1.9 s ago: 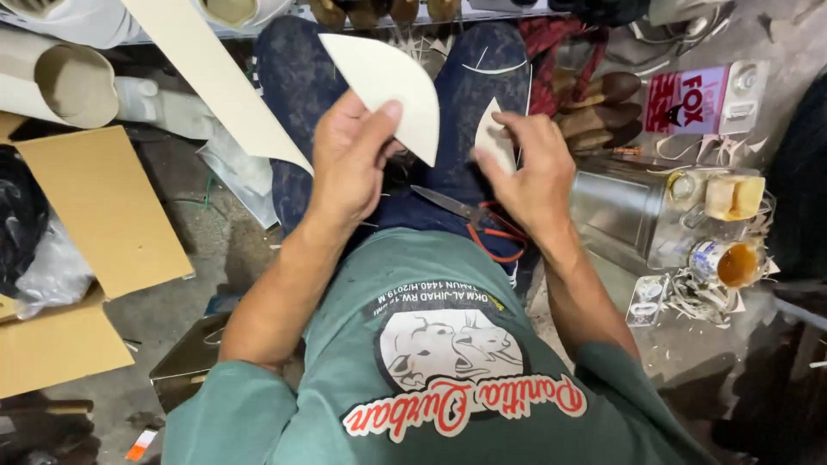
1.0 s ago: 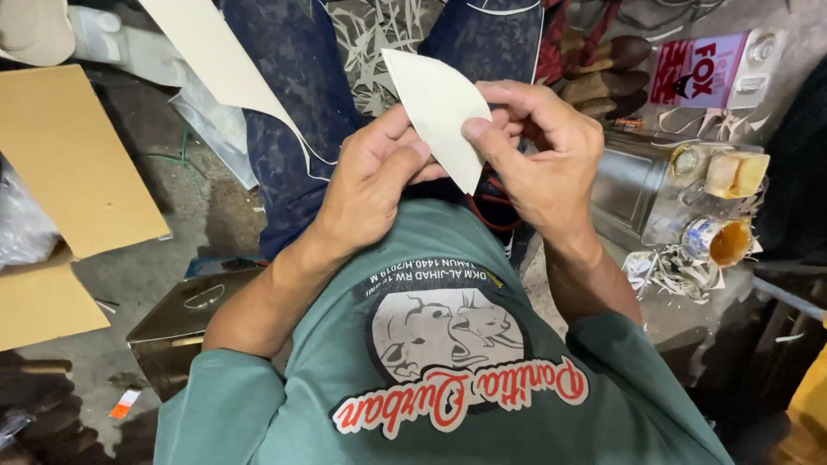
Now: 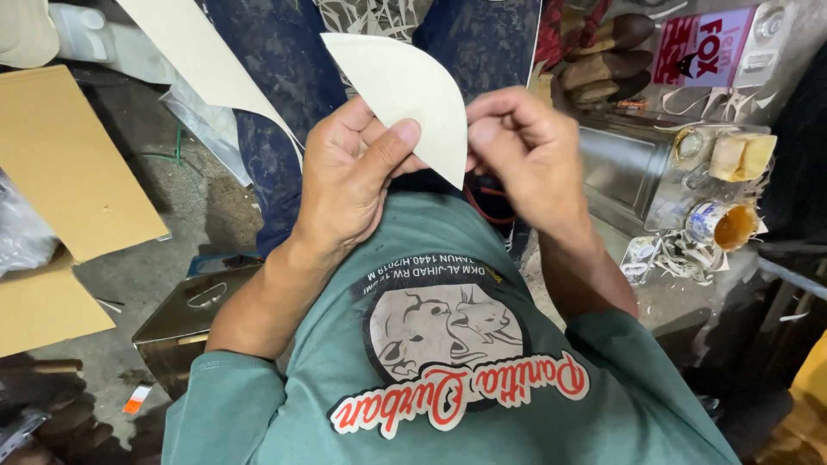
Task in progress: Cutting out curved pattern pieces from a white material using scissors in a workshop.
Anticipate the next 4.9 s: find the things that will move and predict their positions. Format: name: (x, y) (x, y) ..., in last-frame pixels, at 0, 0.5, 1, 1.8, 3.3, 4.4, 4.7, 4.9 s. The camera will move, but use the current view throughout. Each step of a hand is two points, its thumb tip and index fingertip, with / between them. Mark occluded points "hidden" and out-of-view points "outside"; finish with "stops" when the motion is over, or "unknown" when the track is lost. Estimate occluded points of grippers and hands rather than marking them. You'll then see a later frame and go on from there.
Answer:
red-handled scissors: (483, 201) (483, 201) (483, 201) (508, 174) (471, 184) (466, 164) (481, 189) (481, 189)
curved white cut piece: (408, 101) (412, 114) (400, 111) (381, 83) (377, 77) (328, 56) (417, 102) outside
curved white template piece: (411, 101) (414, 114) (400, 111) (381, 83) (377, 77) (328, 56) (441, 82) (527, 50)
left hand: (408, 134)/(417, 94) (416, 139)/(427, 133) (415, 125)/(405, 100) (404, 117)/(393, 76) (398, 107)/(387, 70) (350, 75)/(326, 50) (449, 97)/(429, 84) outside
right hand: (476, 131)/(466, 119) (457, 154)/(471, 134) (463, 169)/(471, 135) (486, 212)/(499, 197) (451, 234)/(444, 211) (483, 198)/(494, 158) (456, 109)/(462, 74) (538, 74)/(537, 60)

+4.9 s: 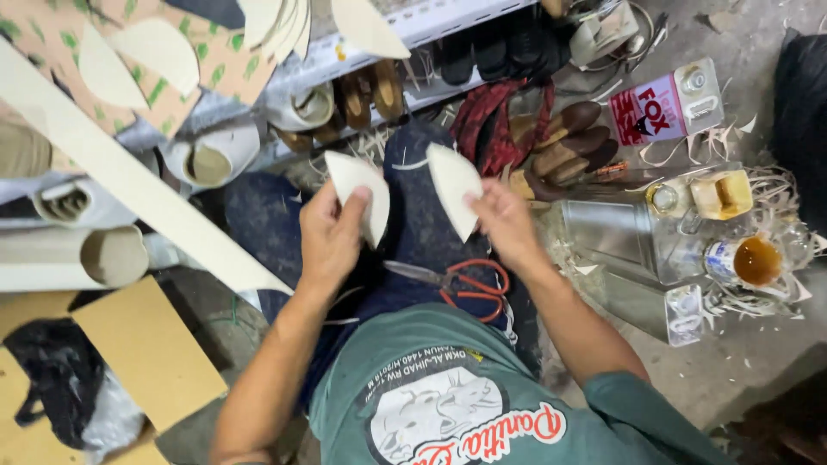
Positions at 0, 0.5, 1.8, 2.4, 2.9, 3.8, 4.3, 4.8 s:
long white material strip: (123, 174) (123, 174) (184, 241) (209, 265) (225, 229) (215, 261) stops
curved white template piece: (455, 187) (429, 223) (445, 220) (449, 211) (277, 132) (296, 202) (283, 276) (281, 284)
larger white half-round piece: hidden hidden hidden hidden hidden (251, 253) (272, 268) (273, 279)
right hand: (467, 200)/(465, 191) (437, 234)/(442, 233) (457, 225)/(463, 226) (466, 217)/(463, 219) (290, 117)/(287, 107) (322, 213)/(309, 198) (308, 271)/(293, 251) (352, 209)/(334, 195)

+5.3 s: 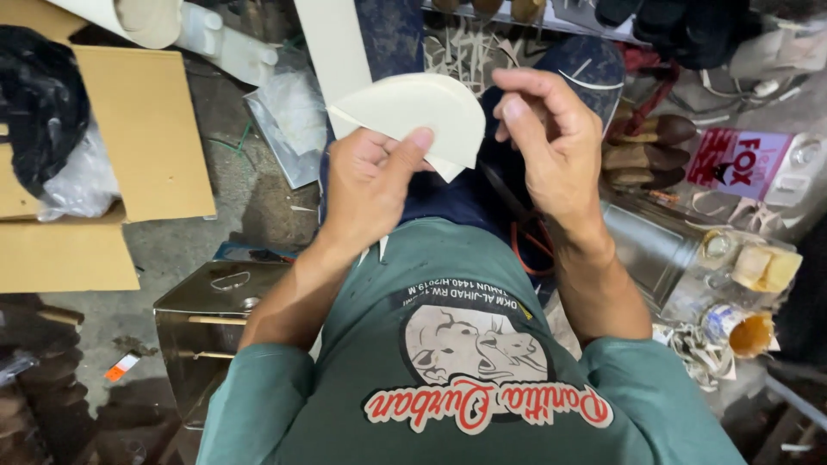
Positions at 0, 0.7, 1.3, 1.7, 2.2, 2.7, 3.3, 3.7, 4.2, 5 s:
long white material strip: (333, 45) (333, 45) (328, 71) (353, 56) (383, 73) (433, 102) (437, 108) (437, 105) (436, 109) (431, 118)
curved white template piece: (416, 121) (569, 30) (501, 107) (503, 121) (506, 139) (508, 157) (509, 125) (522, 107) (497, 114) (445, 114)
larger white half-round piece: (411, 111) (400, 23) hidden hidden hidden hidden hidden hidden hidden hidden
left hand: (422, 142)/(419, 161) (403, 32)/(385, 68) (329, 114)/(332, 93) (403, 133)/(395, 105) outside (434, 121)/(442, 95) (418, 119)/(431, 102) (425, 120)/(428, 90) (440, 130)/(442, 100) (428, 150)/(448, 107)
right hand: (507, 109)/(498, 79) (574, 68)/(590, 47) (520, 127)/(530, 93) (457, 166)/(464, 172) (474, 179)/(472, 185) (535, 126)/(503, 147) (542, 126)/(524, 117) (545, 118)/(558, 88) (517, 115)/(525, 86) (467, 126)/(470, 104)

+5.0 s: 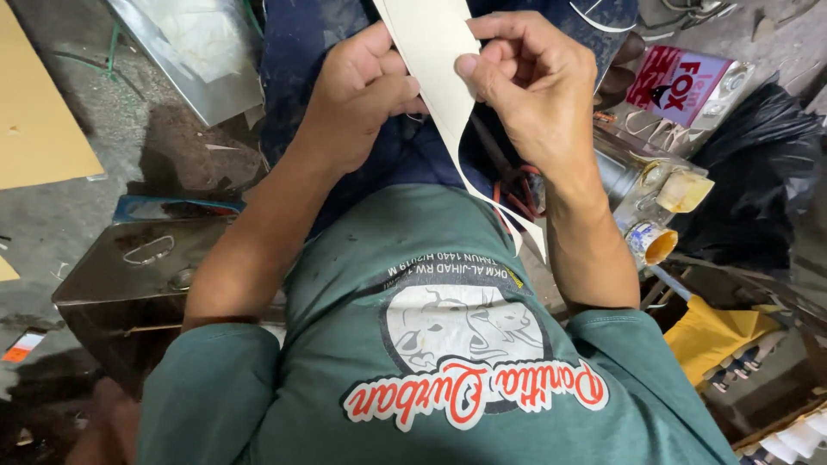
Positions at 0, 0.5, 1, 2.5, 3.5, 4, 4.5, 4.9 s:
red-handled scissors: (509, 178) (509, 178) (509, 178) (482, 170) (533, 137) (534, 144) stops
long white material strip: (433, 58) (430, 55) (440, 50) outside outside outside outside outside
curved white template piece: (433, 45) (430, 41) (436, 46) outside outside outside outside outside
left hand: (408, 94)/(434, 33) (409, 99)/(436, 34) (431, 82)/(444, 50) outside outside outside outside (563, 8)/outside
right hand: (462, 65)/(470, 33) (461, 62)/(465, 28) (517, 28)/(515, 4) (500, 219)/(515, 181) (504, 183)/(504, 158) (505, 190)/(504, 170) (504, 186)/(512, 199) (508, 192)/(514, 203)

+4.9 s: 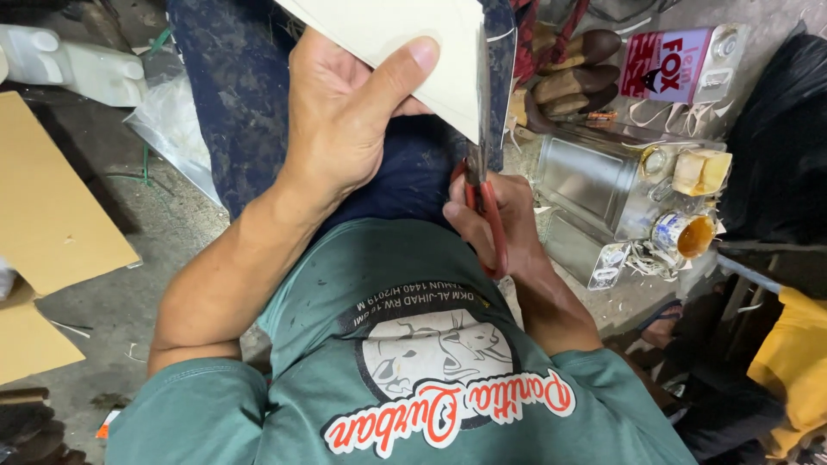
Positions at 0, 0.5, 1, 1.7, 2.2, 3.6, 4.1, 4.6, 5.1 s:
red-handled scissors: (479, 165) (479, 167) (467, 170) (455, 167) (453, 169) (419, 175) (411, 175) (403, 177) (400, 178)
long white material strip: (401, 32) (388, 40) (372, 55) (356, 72) (350, 83) (317, 106) (309, 109) (301, 114) (297, 118)
curved white template piece: (416, 49) (408, 64) (392, 82) (368, 105) (360, 123) (325, 159) (317, 166) (305, 178) (304, 189)
left hand: (418, 57)/(410, 18) (421, 82)/(413, 43) (407, 107)/(400, 71) (388, 140)/(381, 88) (377, 156)/(376, 113) (338, 195)/(341, 158) (329, 201)/(329, 163) (317, 213)/(318, 179) (312, 220)/(314, 189)
right hand: (453, 211)/(460, 220) (452, 214)/(460, 222) (442, 215)/(444, 217) (431, 219)/(434, 212) (437, 228)/(442, 220) (406, 232)/(408, 220) (406, 228)/(408, 218) (400, 229)/(405, 221) (396, 230)/(406, 225)

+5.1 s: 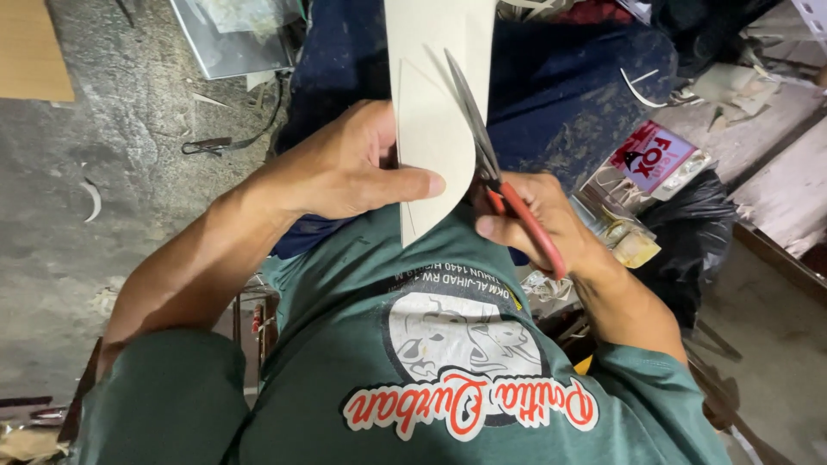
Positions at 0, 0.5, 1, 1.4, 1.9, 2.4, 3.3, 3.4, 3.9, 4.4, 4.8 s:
red-handled scissors: (492, 176) (481, 171) (479, 168) (476, 165) (472, 162) (473, 160) (635, 121) (667, 107) (689, 133) (682, 146) (675, 148)
long white material strip: (442, 58) (435, 55) (431, 55) (433, 55) (436, 54) (436, 52) outside stops
curved white template piece: (434, 149) (425, 151) (419, 150) (415, 154) (417, 158) (417, 164) (414, 82) (474, 65) (546, 183) (549, 215) (548, 214)
left hand: (425, 187)/(447, 155) (416, 194)/(436, 166) (409, 194)/(425, 168) (406, 200)/(425, 172) (404, 204)/(422, 181) (406, 210)/(421, 188) (454, 130)/(456, 91) (505, 115)/(511, 72) (508, 219)/(537, 177) (532, 259)/(531, 256) (526, 255)/(530, 250)
right hand: (481, 229)/(487, 227) (479, 228)/(485, 231) (479, 225)/(488, 225) (484, 221)/(508, 222) (482, 215)/(499, 221) (484, 211)/(510, 215) (561, 202)/(549, 167) (552, 166)/(546, 120) (589, 159)/(597, 134) (566, 189)/(596, 150) (570, 185)/(591, 155)

